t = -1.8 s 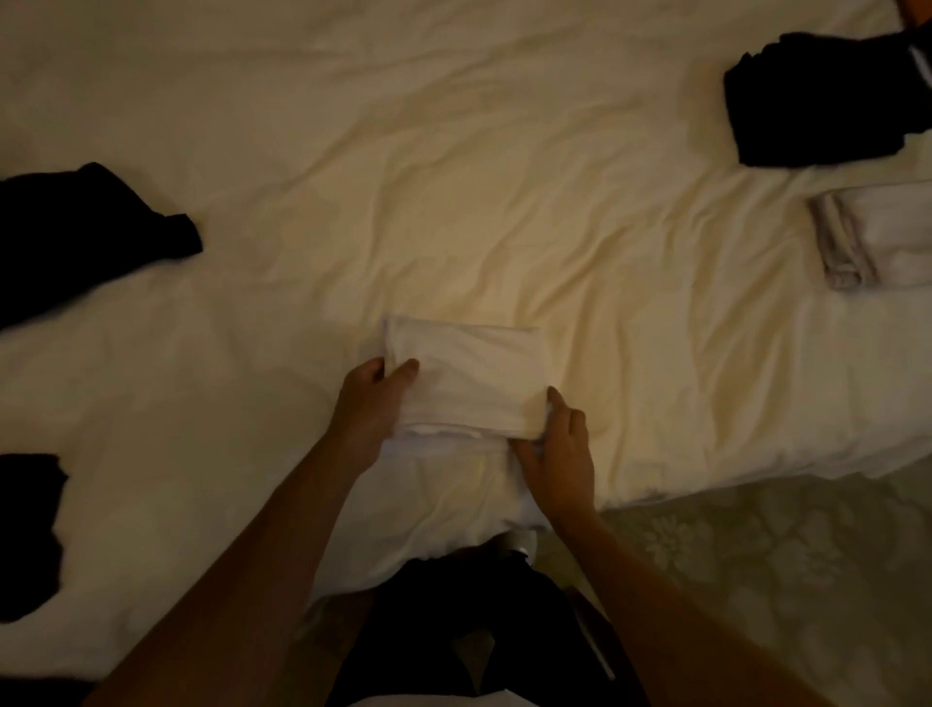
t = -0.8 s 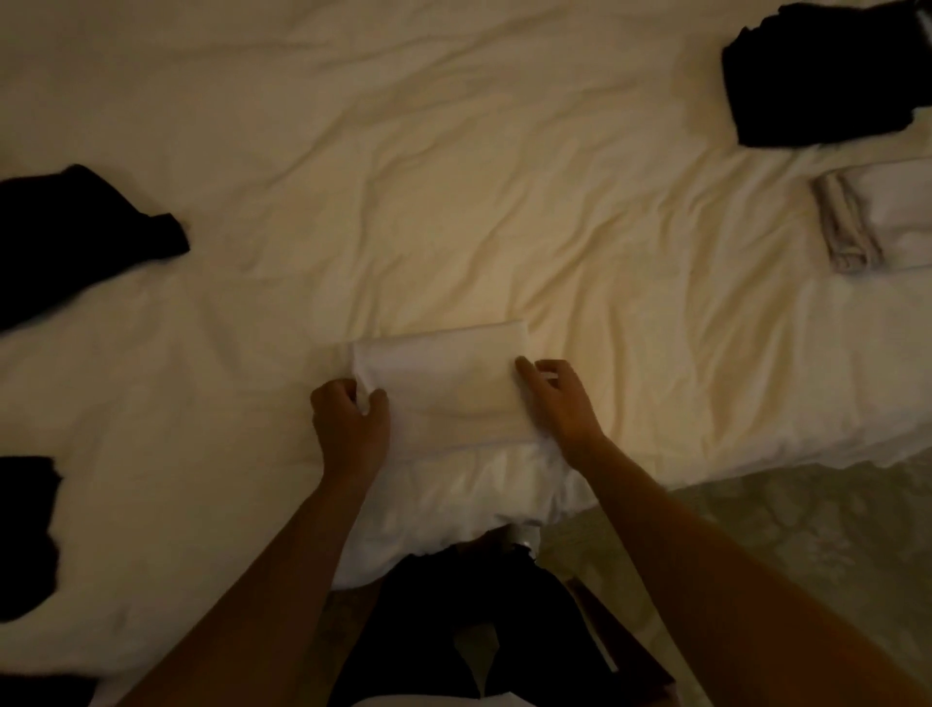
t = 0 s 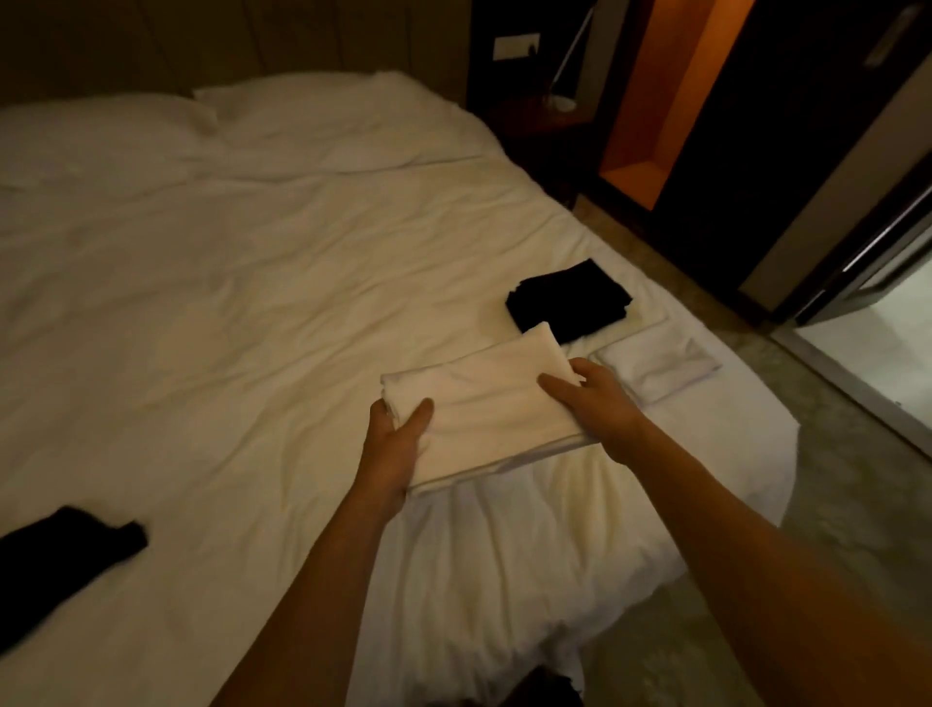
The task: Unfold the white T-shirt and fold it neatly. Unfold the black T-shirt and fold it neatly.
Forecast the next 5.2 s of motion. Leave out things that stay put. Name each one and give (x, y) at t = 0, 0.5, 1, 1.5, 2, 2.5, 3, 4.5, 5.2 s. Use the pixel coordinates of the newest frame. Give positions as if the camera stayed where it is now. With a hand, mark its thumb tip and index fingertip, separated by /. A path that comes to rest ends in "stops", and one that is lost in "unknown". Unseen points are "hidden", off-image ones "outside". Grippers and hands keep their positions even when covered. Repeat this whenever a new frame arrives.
folded white T-shirt: (484, 408) (667, 338) (714, 375) (703, 344) (673, 340) (673, 348) (673, 344) (665, 359) (665, 359)
left hand: (430, 400)/(410, 394) (605, 336)/(585, 326) (654, 359)/(632, 353) (672, 349)/(657, 349) (643, 347)/(609, 332) (644, 358)/(611, 339) (644, 354)/(621, 340) (626, 362)/(615, 365) (513, 433)/(513, 430)
right hand: (540, 374)/(546, 372) (714, 308)/(713, 310) (756, 354)/(753, 362) (728, 323)/(726, 332) (694, 328)/(691, 332) (699, 335)/(697, 336) (697, 340)/(700, 333) (675, 342)/(670, 339) (553, 415)/(539, 418)

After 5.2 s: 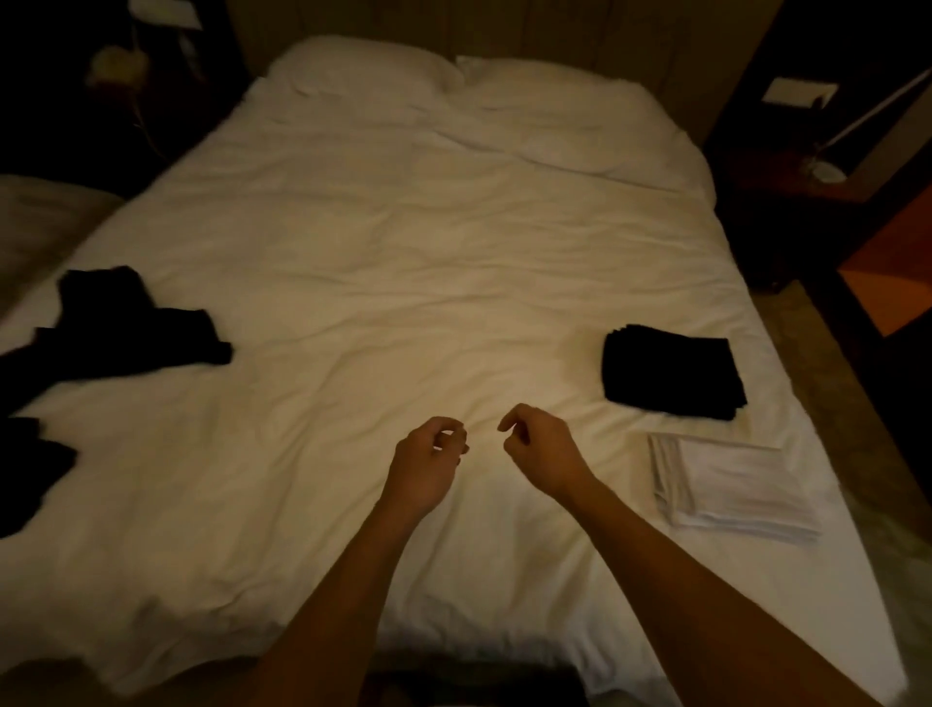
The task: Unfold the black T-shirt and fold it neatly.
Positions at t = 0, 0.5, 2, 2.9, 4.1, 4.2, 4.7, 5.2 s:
black T-shirt with green lettering: (114, 332) (114, 332) (75, 323) (12, 300) (361, 168) (366, 187) (386, 152) (325, 198)
left hand: (459, 426)/(466, 425) (300, 418)/(308, 420) (139, 341)/(101, 326) (86, 213)/(90, 208) outside outside (349, 110)/(369, 107) outside
right hand: (517, 437)/(503, 433) (352, 417)/(350, 419) (120, 349)/(135, 350) (113, 242)/(112, 248) outside outside outside (340, 5)/(349, 17)

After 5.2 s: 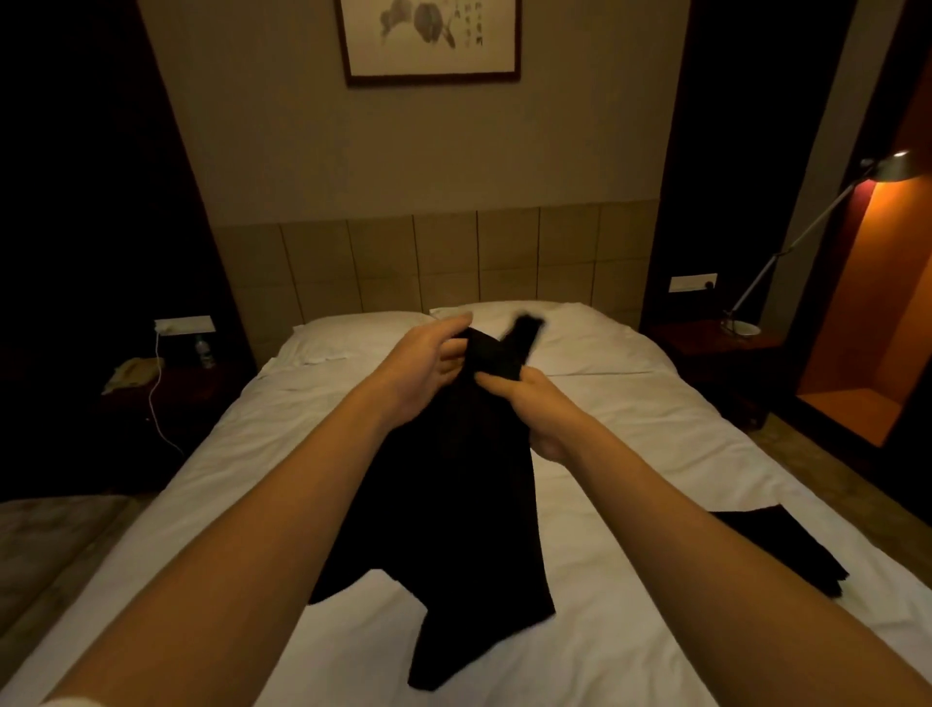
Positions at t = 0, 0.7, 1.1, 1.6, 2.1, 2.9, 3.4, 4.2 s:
black T-shirt with green lettering: (459, 503) (503, 450) (477, 519) (474, 541) (480, 548) (446, 625) outside outside
left hand: (471, 321)/(482, 333) (457, 379)/(472, 385) (482, 305)/(498, 315) (398, 431)/(412, 431) (357, 373)/(391, 362) (309, 302)/(350, 293) (202, 426)/(254, 430) outside
right hand: (476, 371)/(471, 369) (524, 350)/(510, 374) (468, 352)/(468, 316) (538, 362)/(523, 370) (570, 379)/(560, 377) (577, 382)/(577, 368) (644, 414)/(633, 408) (766, 706)/(688, 594)

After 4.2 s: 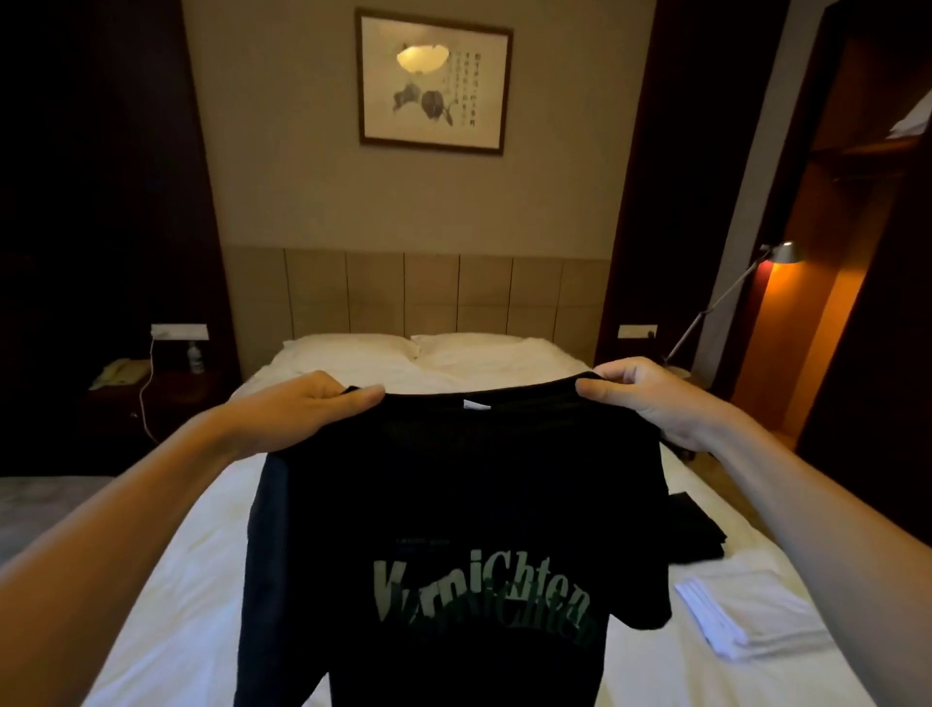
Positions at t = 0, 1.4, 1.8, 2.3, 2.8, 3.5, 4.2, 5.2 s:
black T-shirt with green lettering: (469, 598) (453, 583) (447, 578) (447, 588) (444, 592) (433, 587) (436, 595) (441, 610)
left hand: (383, 394)/(342, 444) (398, 477)/(386, 497) (404, 490)/(390, 501) (384, 512)/(380, 530) (348, 572)/(347, 577) (319, 547)/(323, 565) (290, 575)/(293, 577) (267, 578)/(261, 586)
right hand: (578, 389)/(571, 404) (494, 478)/(492, 484) (482, 492)/(486, 500) (468, 503)/(472, 500) (355, 585)/(368, 599) (339, 588)/(337, 594) (327, 584)/(348, 591) (306, 608)/(303, 613)

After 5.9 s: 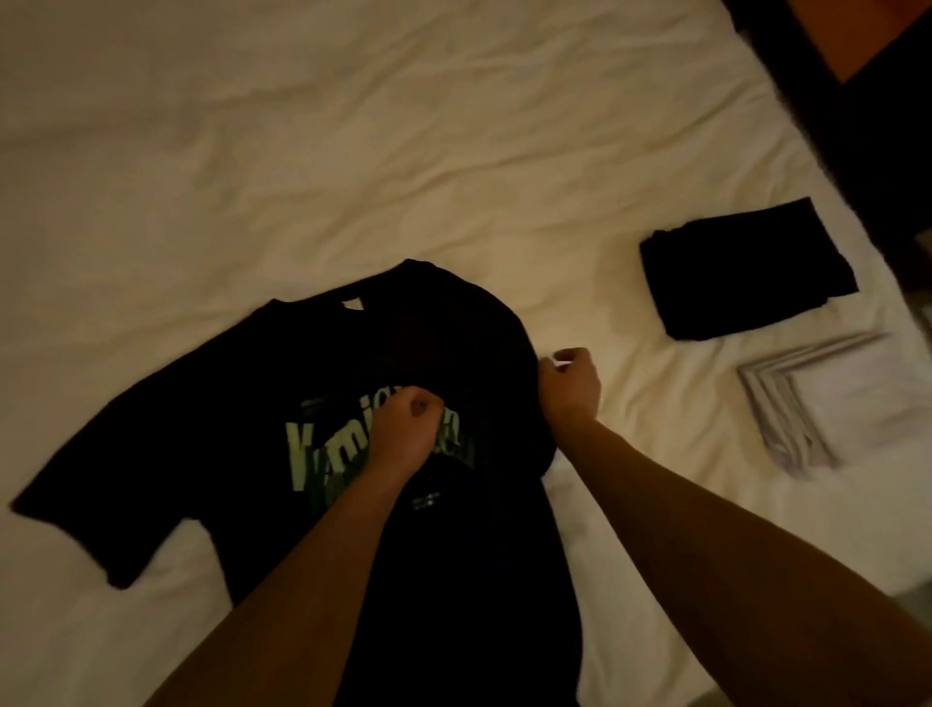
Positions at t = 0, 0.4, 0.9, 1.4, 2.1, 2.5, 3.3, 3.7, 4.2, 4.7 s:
black T-shirt with green lettering: (400, 503) (403, 499) (405, 497) (413, 525) (418, 612) (420, 628) (419, 631) (423, 628) (430, 629) (431, 619)
left hand: (436, 400)/(441, 409) (518, 423)/(527, 425) (534, 433)/(518, 414) (452, 577)/(442, 561) outside outside outside outside outside outside
right hand: (545, 364)/(549, 365) (565, 388)/(562, 391) (633, 358)/(662, 359) (530, 549)/(553, 529) outside outside outside/(642, 698) outside/(686, 696) outside/(725, 681) outside

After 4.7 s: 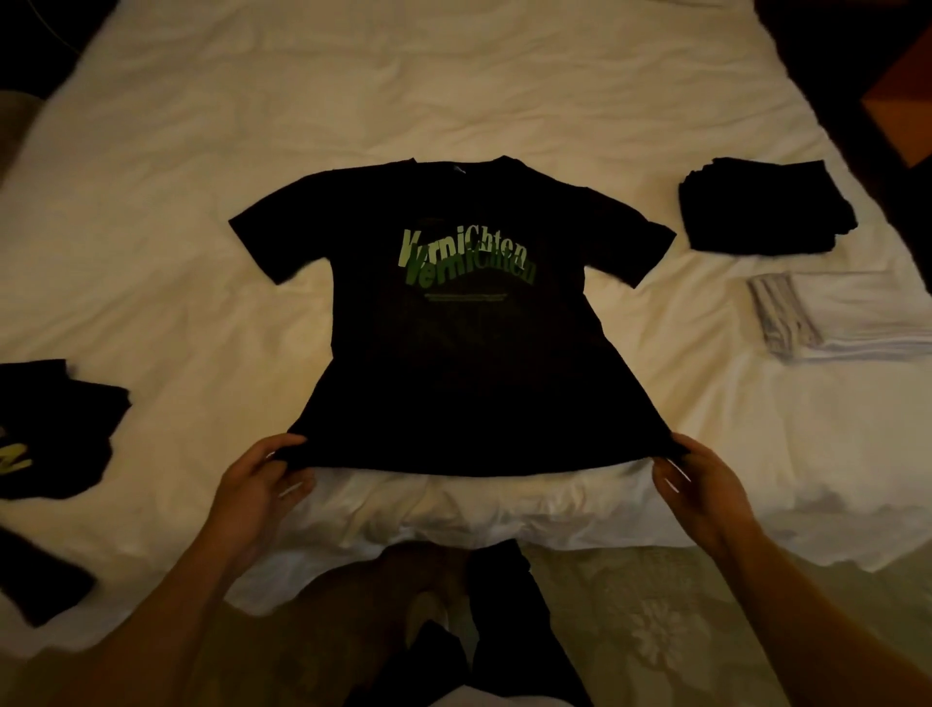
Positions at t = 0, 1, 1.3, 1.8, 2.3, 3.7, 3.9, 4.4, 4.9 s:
black T-shirt with green lettering: (465, 321) (466, 329) (471, 323) (471, 323) (463, 310) (460, 328) (460, 328) (502, 333) (514, 306)
left hand: (287, 465)/(305, 446) (324, 442)/(315, 458) (362, 354)/(360, 368) (297, 283)/(273, 293) (259, 223)/(246, 243) (502, 213)/(500, 222) (551, 213)/(551, 220) (641, 237)/(645, 213) (661, 173)/(670, 169)
right hand: (676, 464)/(665, 440) (640, 458)/(640, 457) (592, 362)/(597, 374) (471, 310)/(472, 317) (284, 265)/(279, 271) (518, 270)/(508, 274) (608, 263)/(605, 277) (629, 264)/(626, 268) (674, 222)/(668, 240)

